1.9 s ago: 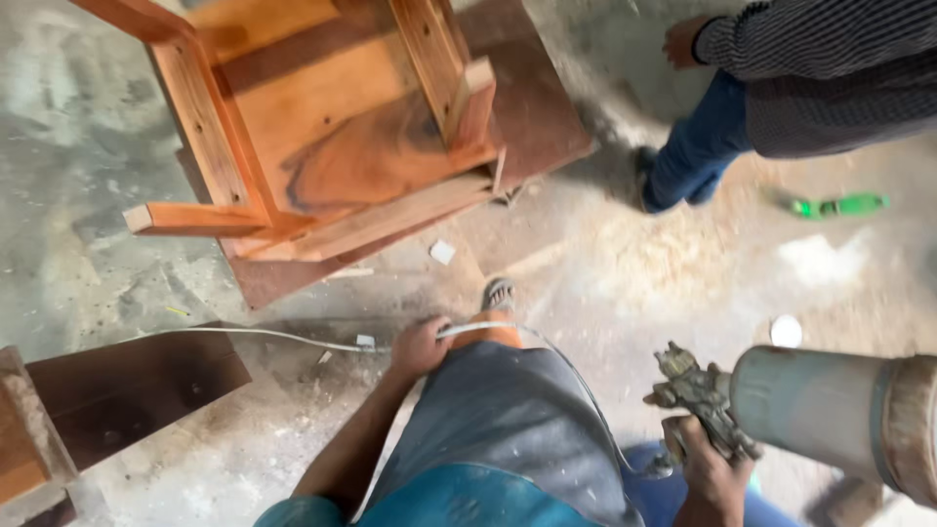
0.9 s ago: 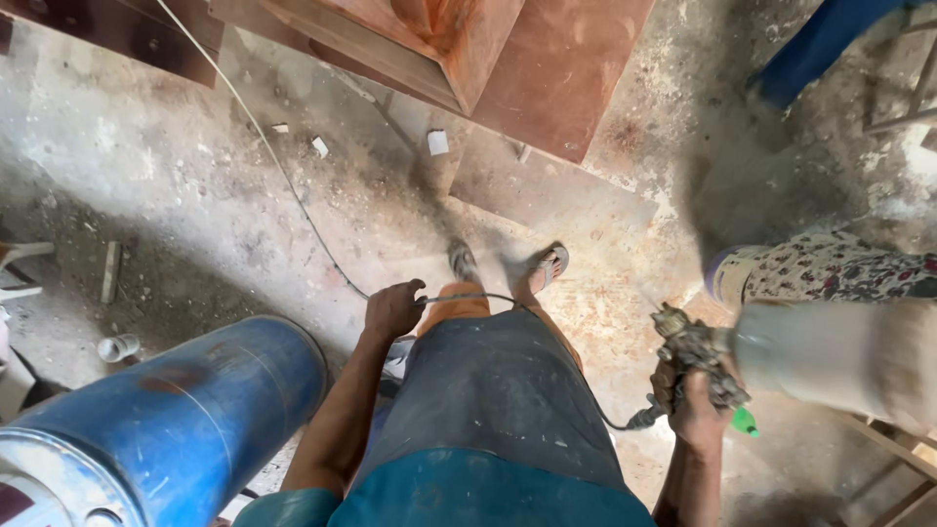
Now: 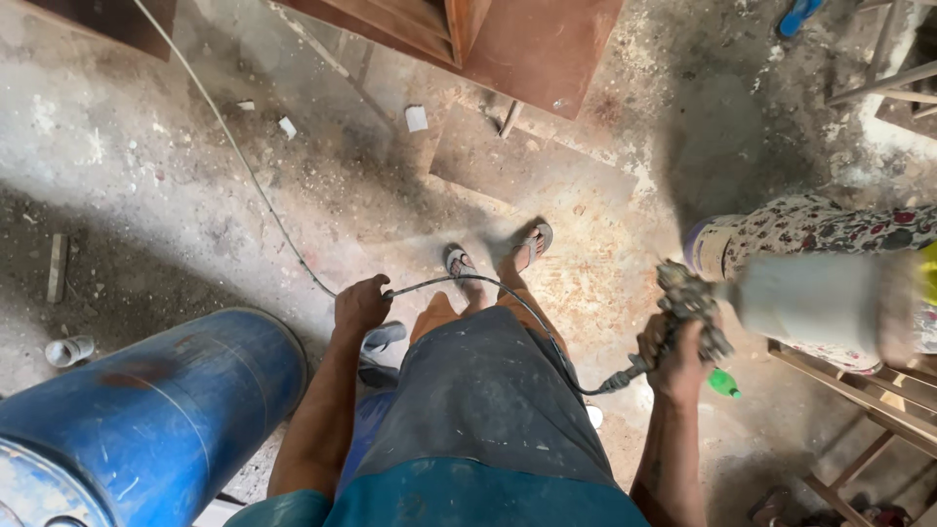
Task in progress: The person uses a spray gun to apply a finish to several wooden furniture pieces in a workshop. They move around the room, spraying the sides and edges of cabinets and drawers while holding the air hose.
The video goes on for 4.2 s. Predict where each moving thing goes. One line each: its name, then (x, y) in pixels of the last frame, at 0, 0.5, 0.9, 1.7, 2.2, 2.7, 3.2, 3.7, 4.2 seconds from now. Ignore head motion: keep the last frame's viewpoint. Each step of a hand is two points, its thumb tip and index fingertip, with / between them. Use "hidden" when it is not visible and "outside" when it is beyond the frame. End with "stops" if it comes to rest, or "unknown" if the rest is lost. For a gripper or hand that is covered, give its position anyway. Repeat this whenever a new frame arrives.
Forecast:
spray gun with white cup: (761, 297) (885, 312) (785, 158) (858, 109) (848, 94) outside (879, 25) (905, 114) (774, 198)
thin air hose: (401, 290) (423, 273) (440, 256) (461, 239) (466, 234) (475, 226) (482, 228) (472, 228) (413, 241)
left hand: (398, 283)/(395, 267) (421, 267)/(415, 252) (440, 247)/(432, 232) (459, 232)/(450, 217) (465, 226)/(454, 213) (475, 223)/(464, 211) (481, 224)/(470, 211) (469, 221)/(460, 207) (409, 233)/(407, 220)
right hand: (699, 320)/(670, 307) (798, 329)/(733, 326) (735, 196)/(715, 196) (797, 152)/(767, 161) (784, 130)/(764, 138) (897, 140)/(846, 145) (818, 65)/(794, 79) (832, 145)/(795, 151) (679, 217)/(699, 202)

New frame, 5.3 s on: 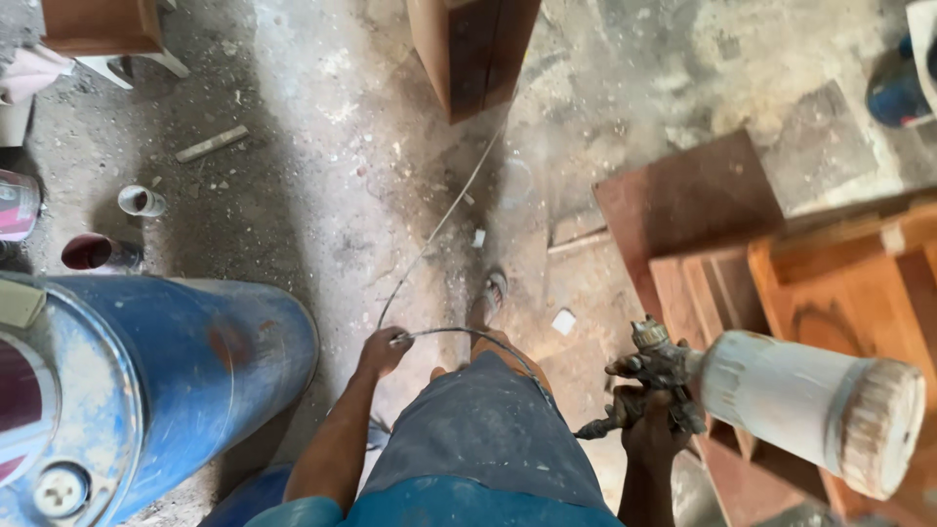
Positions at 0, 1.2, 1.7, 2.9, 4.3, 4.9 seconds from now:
spray gun with white cup: (728, 381) (637, 156) (579, 66) (611, 67) (741, 8) (841, 15)
thin air hose: (419, 334) (336, 130) (324, 136) (346, 99) (437, 71) (471, 25)
left hand: (427, 329)/(420, 324) (352, 125)/(345, 130) (341, 132)/(336, 136) (361, 96)/(354, 98) (458, 68)/(444, 71) (499, 19)/(482, 31)
right hand: (664, 389)/(648, 355) (586, 150)/(546, 169) (547, 66)/(506, 97) (577, 60)/(541, 86) (693, 3)/(679, 19) (780, 21)/(729, 37)

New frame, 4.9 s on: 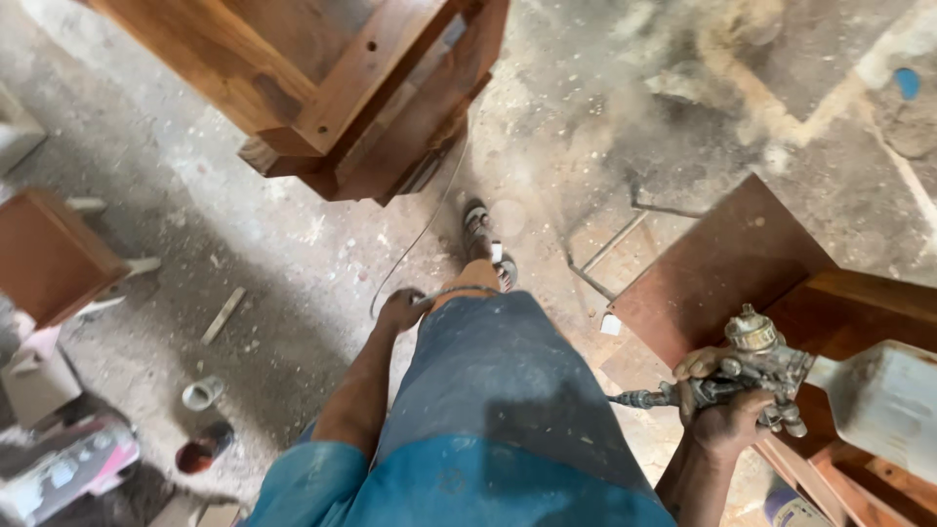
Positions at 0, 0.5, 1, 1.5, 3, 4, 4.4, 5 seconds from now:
spray gun with white cup: (846, 389) (783, 261) (872, 178) (802, 337) outside outside outside outside
thin air hose: (433, 297) (504, 221) (694, 92) outside outside outside outside outside
left hand: (459, 287)/(443, 280) (519, 212)/(519, 200) (718, 94)/(720, 78) (798, 3)/(806, 1) outside outside outside outside
right hand: (777, 392)/(721, 356) (695, 259)/(682, 245) (811, 164)/(834, 152) (792, 251)/(786, 270) outside outside outside outside

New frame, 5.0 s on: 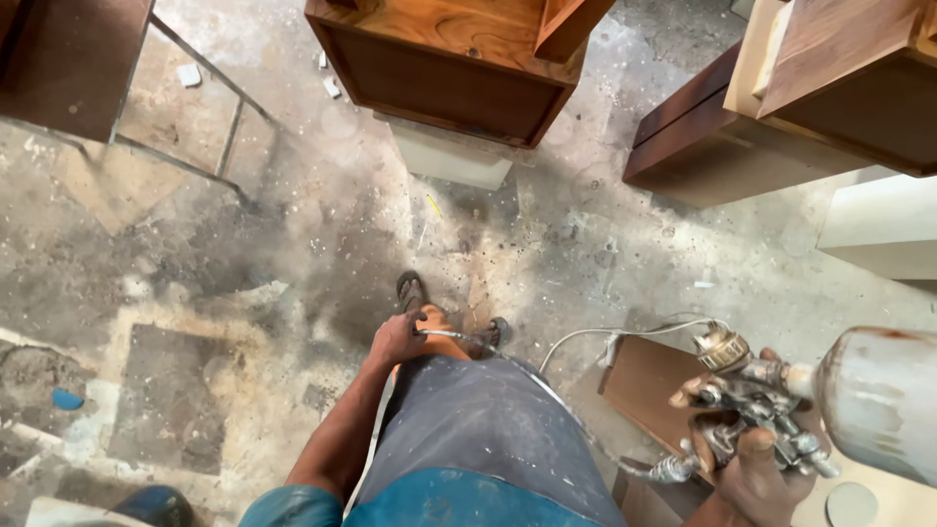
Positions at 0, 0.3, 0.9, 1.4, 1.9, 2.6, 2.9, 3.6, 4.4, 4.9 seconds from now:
spray gun with white cup: (840, 389) (830, 340) (863, 351) (786, 252) outside outside (832, 199) (851, 177) (828, 132) outside
thin air hose: (436, 332) (420, 330) (412, 300) (484, 324) (495, 327) (510, 324) (511, 324) (514, 320) (500, 272) (501, 238)
left hand: (435, 327)/(435, 306) (422, 321)/(421, 303) (425, 293)/(417, 276) (496, 318)/(480, 306) (508, 319)/(490, 309) (520, 317)/(503, 307) (518, 316)/(501, 306) (520, 311)/(506, 308) (509, 264)/(494, 259) (510, 229)/(498, 230)
right hand: (758, 427)/(765, 366) (757, 385)/(761, 320) (800, 374)/(785, 329) (760, 269)/(736, 270) (908, 316)/(840, 291) (919, 275)/(844, 297) (801, 211)/(770, 218) (818, 190)/(789, 192) (795, 131)/(759, 161) (894, 159)/(821, 167)

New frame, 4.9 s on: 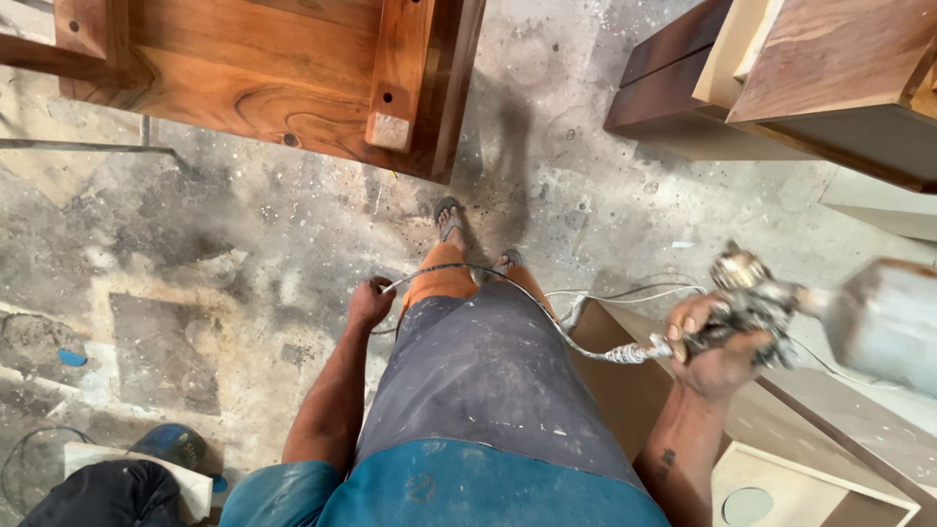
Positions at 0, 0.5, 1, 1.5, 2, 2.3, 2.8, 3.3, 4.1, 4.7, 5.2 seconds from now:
spray gun with white cup: (846, 310) (820, 180) (821, 137) outside (784, 189) (823, 188) (916, 232) (877, 242) (841, 378) (740, 385) (668, 361)
thin air hose: (400, 281) (421, 290) (459, 295) (471, 302) (467, 330) (449, 330) (439, 326) (447, 325) (421, 342) (413, 346) (405, 347)
left hand: (408, 274)/(400, 266) (428, 281)/(415, 273) (465, 290)/(450, 281) (476, 297)/(460, 289) (472, 327)/(455, 318) (454, 323)/(440, 313) (442, 321)/(432, 315) (451, 321)/(439, 310) (427, 337)/(418, 328) (419, 340)/(410, 328) (410, 343)/(404, 328)
right hand: (782, 334)/(711, 305) (766, 208)/(711, 224) (776, 156)/(748, 145) (904, 256)/(810, 249) (741, 220)/(717, 208) (763, 225)/(743, 198) (835, 257)/(783, 233) (814, 278)/(789, 222) (776, 412)/(715, 378) (692, 398)/(664, 363) (629, 377)/(616, 359)

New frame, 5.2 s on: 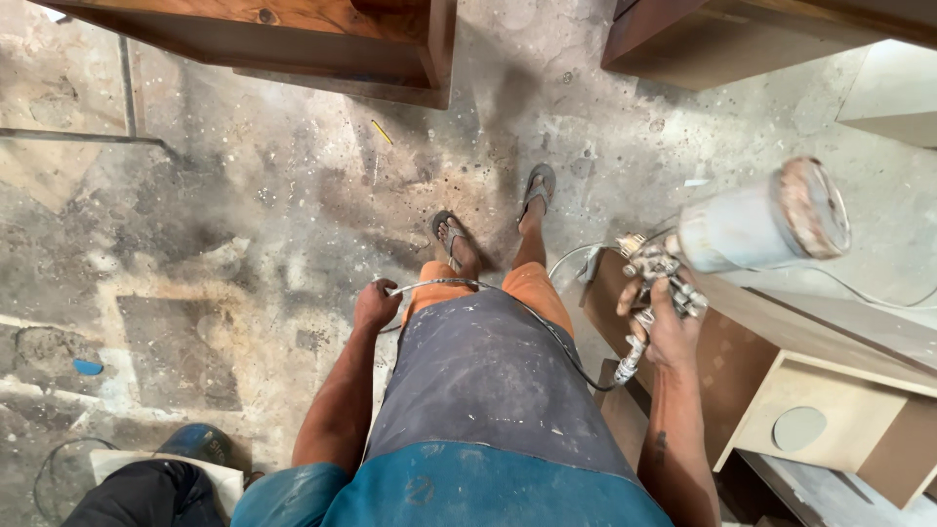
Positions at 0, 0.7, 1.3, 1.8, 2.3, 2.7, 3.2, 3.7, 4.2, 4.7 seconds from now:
spray gun with white cup: (701, 237) (746, 289) (881, 168) outside outside outside outside outside outside outside
thin air hose: (408, 287) (441, 256) (501, 135) (464, 139) outside outside outside outside outside outside
left hand: (412, 281)/(405, 268) (444, 249)/(440, 235) (507, 121)/(503, 119) (466, 126)/(462, 143) outside/(499, 19) outside outside outside outside outside
right hand: (658, 261)/(640, 250) (692, 307)/(682, 290) (768, 175)/(787, 141) outside outside outside outside outside outside outside

